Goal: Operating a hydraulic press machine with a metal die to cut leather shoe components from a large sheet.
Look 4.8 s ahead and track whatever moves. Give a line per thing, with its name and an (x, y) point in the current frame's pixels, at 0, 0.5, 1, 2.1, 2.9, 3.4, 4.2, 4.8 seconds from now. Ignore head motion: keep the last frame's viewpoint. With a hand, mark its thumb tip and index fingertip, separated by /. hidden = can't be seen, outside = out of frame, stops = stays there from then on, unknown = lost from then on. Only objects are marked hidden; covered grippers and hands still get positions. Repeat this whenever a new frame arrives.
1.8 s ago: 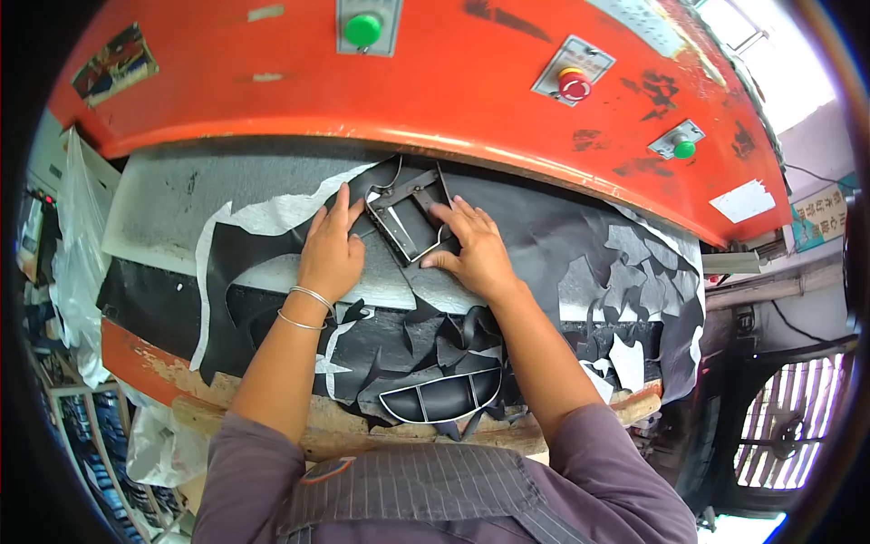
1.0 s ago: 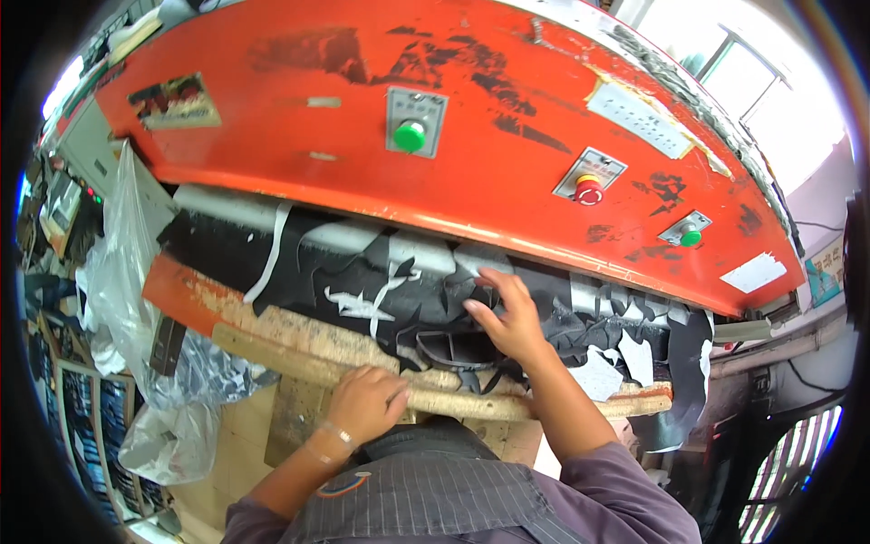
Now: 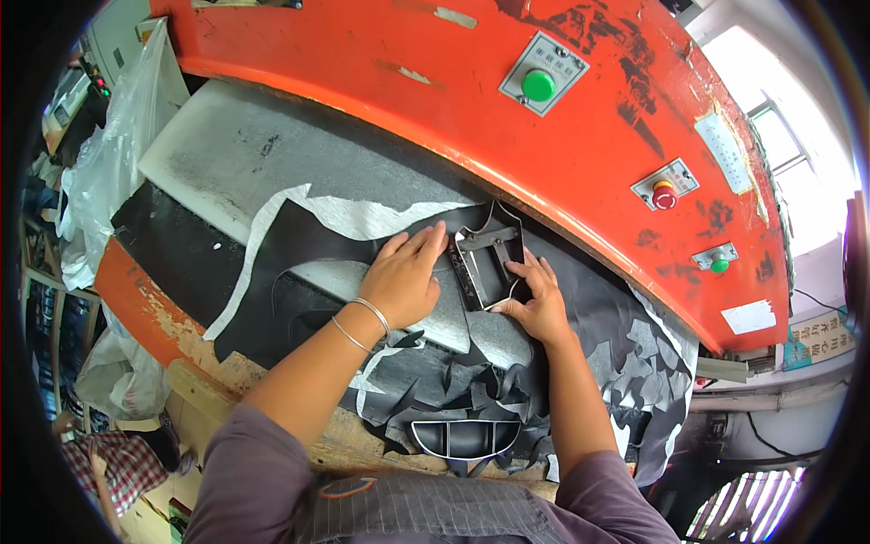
angular metal cutting die: (487, 258) (489, 264) hidden (496, 243) (516, 378) (504, 400) (538, 273) (544, 273)
black cut leather piece: hidden hidden hidden hidden hidden (450, 411) (515, 435) (515, 435)
left hand: (431, 279)/(438, 221) (431, 276)/(439, 221) (633, 261)/(591, 272) (439, 272)/(444, 238) (517, 389)/(501, 322) (488, 386)/(491, 372) (496, 295)/(505, 271) (493, 286)/(504, 260)
right hand: (492, 313)/(511, 266) (507, 316)/(536, 258) (771, 334)/(771, 342) (471, 285)/(519, 239) (541, 418)/(520, 348) (512, 446)/(502, 368) (539, 281)/(555, 242) (561, 279)/(564, 295)

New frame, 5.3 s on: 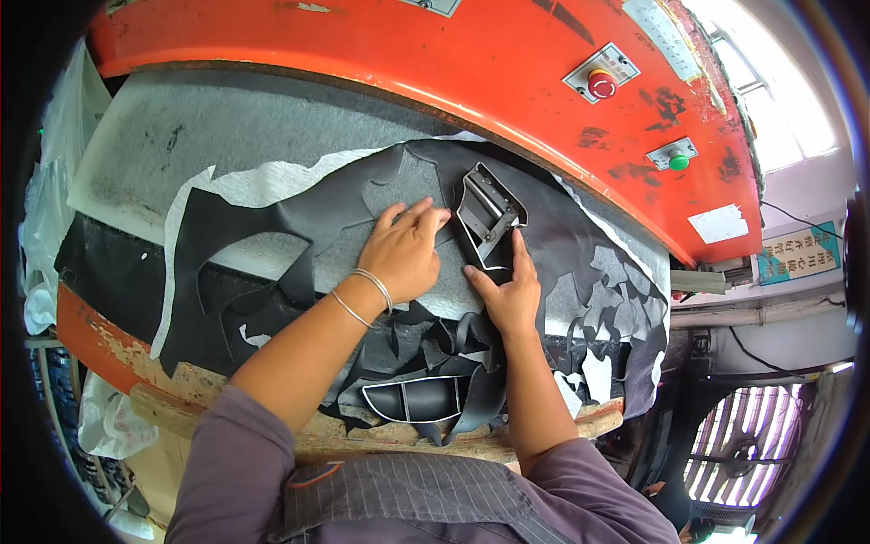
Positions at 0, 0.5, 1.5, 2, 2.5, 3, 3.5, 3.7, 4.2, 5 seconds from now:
angular metal cutting die: (488, 215) (494, 214) hidden hidden (505, 244) (612, 307) (589, 258) (563, 243) stops
sliding press table with wooden handle: (387, 449) (387, 449) (438, 462) (430, 435) (444, 452) stops
cut leather piece with white backing: hidden hidden hidden hidden hidden (577, 293) (467, 397) stops
left hand: (428, 250)/(439, 214) (432, 245)/(438, 217) (471, 477)/(451, 484) (466, 488)/(454, 481) (497, 340)/(495, 312) (541, 342)/(524, 297) (495, 372)/(477, 331) (524, 336)/(517, 298) (506, 270)/(516, 254) (498, 265)/(509, 252)
right hand: (466, 273)/(520, 232) (476, 273)/(522, 229) (593, 442)/(615, 412) (482, 483)/(488, 467) (475, 283)/(501, 233) (619, 321)/(583, 279) (563, 265)/(569, 253) (535, 247)/(552, 236) (536, 302)/(563, 258) (525, 295)/(561, 252)

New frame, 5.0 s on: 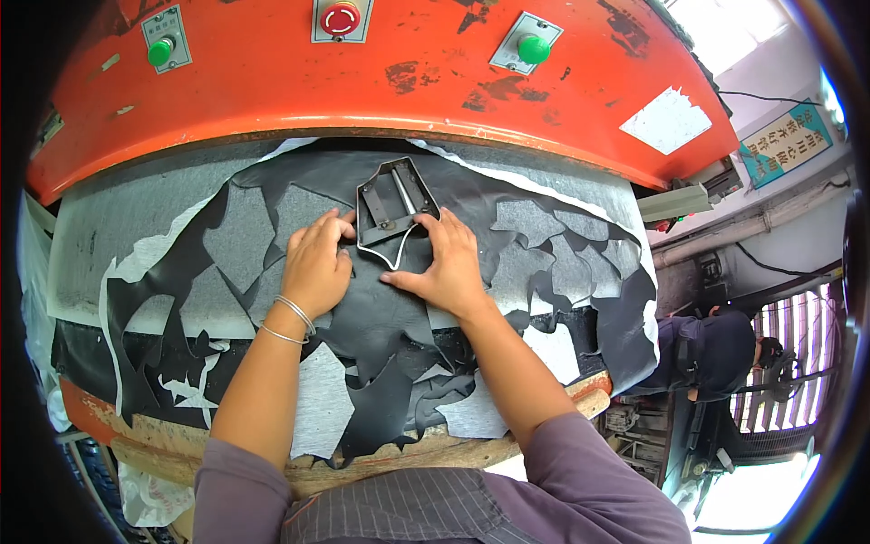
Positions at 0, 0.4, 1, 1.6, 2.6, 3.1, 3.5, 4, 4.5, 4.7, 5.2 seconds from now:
angular metal cutting die: (394, 211) (395, 216) (393, 213) (400, 230) (396, 223) (394, 219) (489, 198) (476, 196) (463, 180) (468, 171) (478, 185)
black cut leather piece: hidden hidden hidden hidden hidden hidden (397, 207) (392, 199) (303, 167) (255, 183) (314, 345)
left hand: (340, 254)/(346, 237) (337, 255)/(343, 241) (336, 251)/(348, 230) (240, 211)/(241, 203) (379, 521)/(368, 513) (395, 373)/(382, 354) (377, 307)/(375, 274) (391, 228)/(356, 203) (308, 189)/(303, 204) (221, 218)/(232, 226) (324, 281)/(283, 222)
right hand: (389, 280)/(421, 216) (385, 281)/(425, 225) (393, 284)/(426, 227) (497, 240)/(533, 197) (409, 507)/(409, 491) (368, 286)/(420, 221) (509, 196)/(468, 179) (464, 212)/(478, 188) (443, 206)/(461, 174) (447, 203)/(464, 170) (498, 252)/(523, 176)

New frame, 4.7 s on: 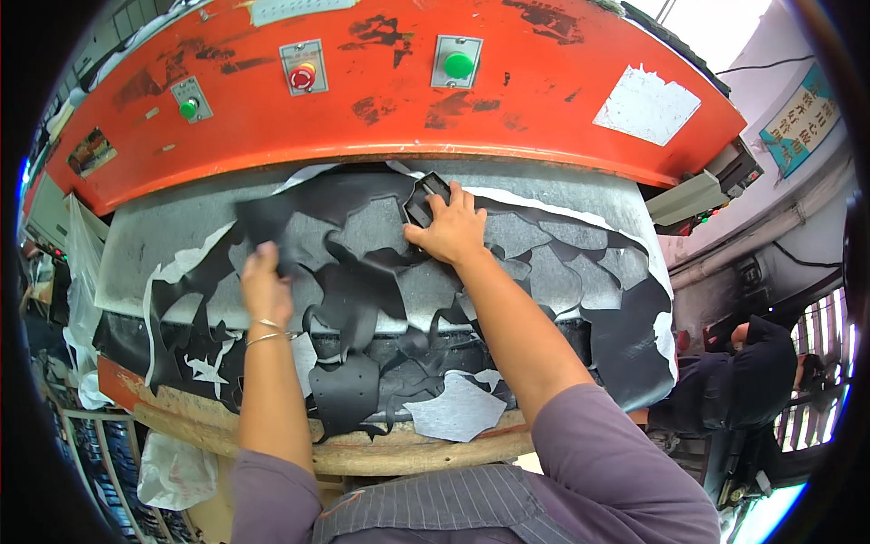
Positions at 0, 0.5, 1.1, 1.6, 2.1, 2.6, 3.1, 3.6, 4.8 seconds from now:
angular metal cutting die: (426, 201) (432, 213) (435, 212) (436, 215) (434, 232) (431, 253) (427, 280) (433, 218) (492, 256)
sliding press table with wooden handle: (347, 460) (347, 460) (347, 460) (347, 460) (347, 460) (366, 451) (379, 444) (333, 464) (333, 464)
black cut leather piece: (265, 222) (308, 345) stops
left hand: (239, 248)/(248, 253) (288, 289)/(266, 252) (393, 256)/(382, 212) (397, 258)/(386, 219) (130, 207)/(144, 205) (384, 477)/(380, 466) (411, 470)/(401, 465) (403, 302)/(392, 300) (318, 227)/(324, 228)
right hand: (406, 230)/(428, 200) (450, 270)/(480, 200) (457, 270)/(479, 196) (458, 271)/(479, 198) (442, 174)/(478, 144) (436, 487)/(440, 457) (456, 474)/(452, 450) (430, 249)/(446, 220) (478, 289)/(490, 253)

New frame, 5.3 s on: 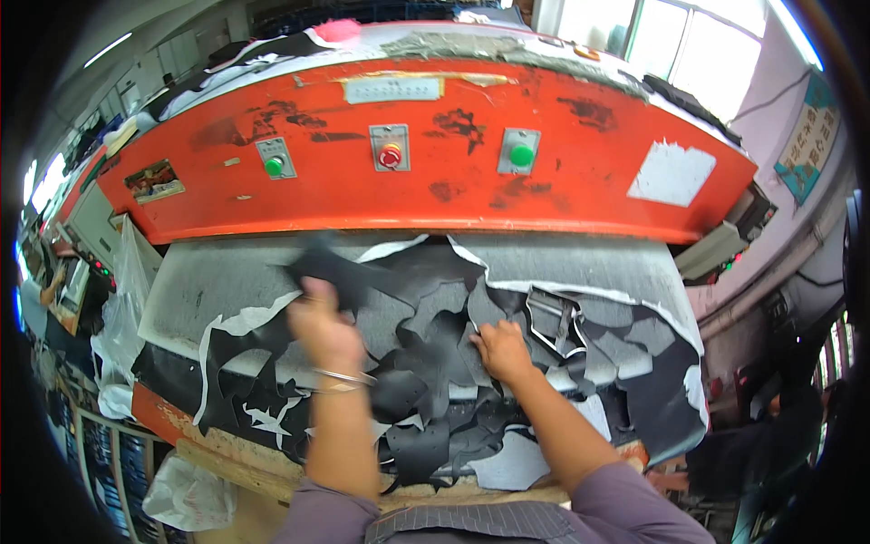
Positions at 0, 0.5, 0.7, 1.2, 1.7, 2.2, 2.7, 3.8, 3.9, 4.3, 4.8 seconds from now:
angular metal cutting die: (555, 322) (554, 321) (557, 313) (404, 282) (410, 273) (398, 279) (408, 272) (409, 272) (409, 273) (406, 268) (398, 307)
large black leather sheet: (435, 347) (436, 342) (431, 348) (414, 353) stops
black cut leather piece: (333, 276) (444, 427) stops
left hand: (318, 278)/(329, 283) (419, 367)/(405, 340) (424, 381)/(415, 361) (390, 345)/(380, 320) (371, 305)/(366, 273) (369, 307)/(356, 269) (367, 310)/(353, 272) (368, 295)/(366, 286) (369, 292)/(366, 286) (367, 288)/(363, 278) (234, 215)/(238, 229)
right hand: (467, 344)/(481, 335) (545, 357)/(562, 336) (563, 344)/(577, 331) (439, 306)/(439, 284) (448, 294)/(457, 254) (396, 272)/(387, 268) (426, 257)/(438, 258) (438, 296)/(453, 258) (438, 297)/(453, 260) (437, 292)/(454, 255) (520, 217)/(539, 218)

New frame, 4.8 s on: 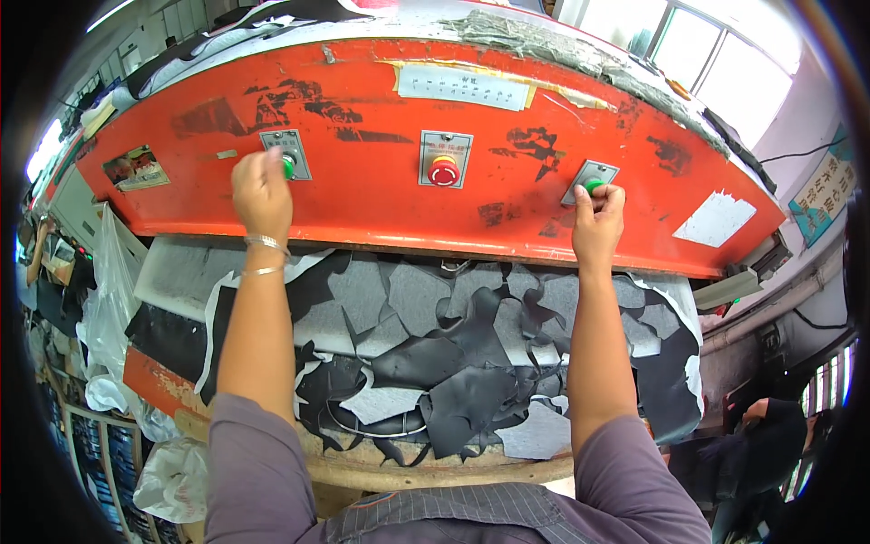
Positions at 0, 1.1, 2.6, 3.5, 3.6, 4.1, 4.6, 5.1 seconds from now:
angular metal cutting die: (453, 265) (453, 265) (650, 406) (641, 382) stops
black cut leather piece: (449, 432) (449, 432) (542, 441) (508, 437) (481, 417) (405, 357) (493, 400) (493, 400)
black cut leather piece: (472, 400) (472, 400) (547, 420) (499, 429) (482, 397) (418, 336) (501, 381) (501, 381)
cut leather piece with white backing: (600, 388) (600, 388) (600, 388) (595, 391) (595, 391) (567, 420) (551, 459) (567, 474)
left hand: (282, 149)/(281, 167) (407, 417)/(402, 406) (570, 439)/(562, 433) (492, 465)/(486, 433) (465, 436)/(455, 407) (398, 366)/(384, 349) (521, 493)/(524, 476) (546, 487)/(547, 476)
right hand: (578, 187)/(594, 190) (464, 429)/(469, 405) (659, 400)/(661, 405) (601, 418)/(601, 405) (609, 408)/(608, 402) (589, 391)/(587, 391) (568, 437)/(574, 420) (579, 464)/(576, 453)

